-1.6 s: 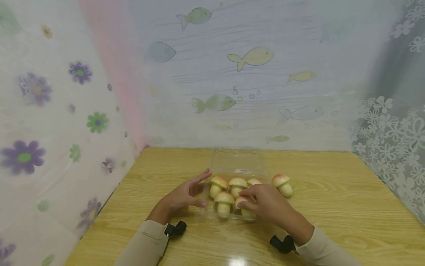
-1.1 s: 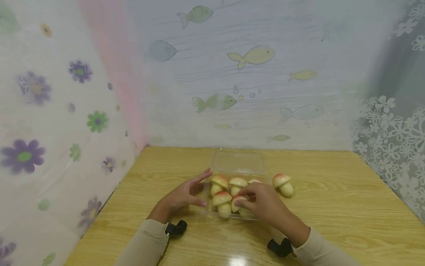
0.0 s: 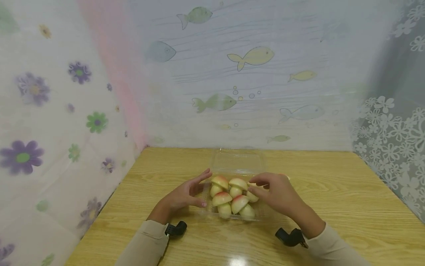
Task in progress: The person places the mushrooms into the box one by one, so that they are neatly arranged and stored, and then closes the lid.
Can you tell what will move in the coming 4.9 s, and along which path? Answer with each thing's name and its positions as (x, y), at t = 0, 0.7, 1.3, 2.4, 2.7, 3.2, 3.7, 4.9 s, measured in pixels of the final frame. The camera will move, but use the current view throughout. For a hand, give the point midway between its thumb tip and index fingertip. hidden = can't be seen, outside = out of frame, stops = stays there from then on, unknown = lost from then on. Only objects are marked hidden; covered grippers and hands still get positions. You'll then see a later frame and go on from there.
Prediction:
cream toy mushroom with red-tipped cap: (283, 184) (283, 184) (283, 184) (286, 182) (286, 181) (285, 179) (284, 176) (270, 180)
right hand: (246, 187) (257, 178) (272, 173) (278, 175) (279, 174) (281, 173) (280, 171) (266, 175)

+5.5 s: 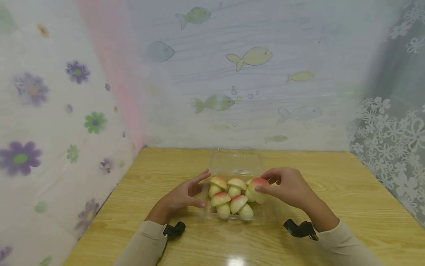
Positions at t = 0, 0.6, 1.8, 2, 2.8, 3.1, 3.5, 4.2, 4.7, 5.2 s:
cream toy mushroom with red-tipped cap: (259, 189) (255, 196) (257, 200) stops
right hand: (255, 184) (251, 191) (254, 197) (254, 197) (263, 169) (263, 169) (263, 169) (263, 168) (265, 170) (267, 174)

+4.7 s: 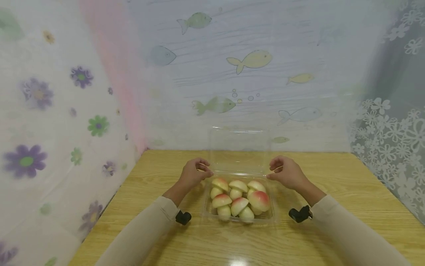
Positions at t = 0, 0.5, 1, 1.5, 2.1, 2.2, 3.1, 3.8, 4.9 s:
clear plastic clamshell box: (239, 197) (239, 198) (239, 199) (239, 198) (240, 198) (239, 198) (241, 189) stops
cream toy mushroom with red-tipped cap: (242, 209) (242, 209) (242, 209) (242, 209) (242, 209) (242, 209) (243, 200) stops
cream toy mushroom with red-tipped cap: (259, 202) (259, 202) (259, 202) (259, 202) (259, 202) (259, 202) (259, 192) stops
left hand: (210, 170) (210, 173) (203, 172) (203, 179) (200, 198) (200, 201) (206, 207) stops
right hand: (266, 171) (268, 175) (271, 179) (271, 181) (272, 197) (273, 202) (274, 207) stops

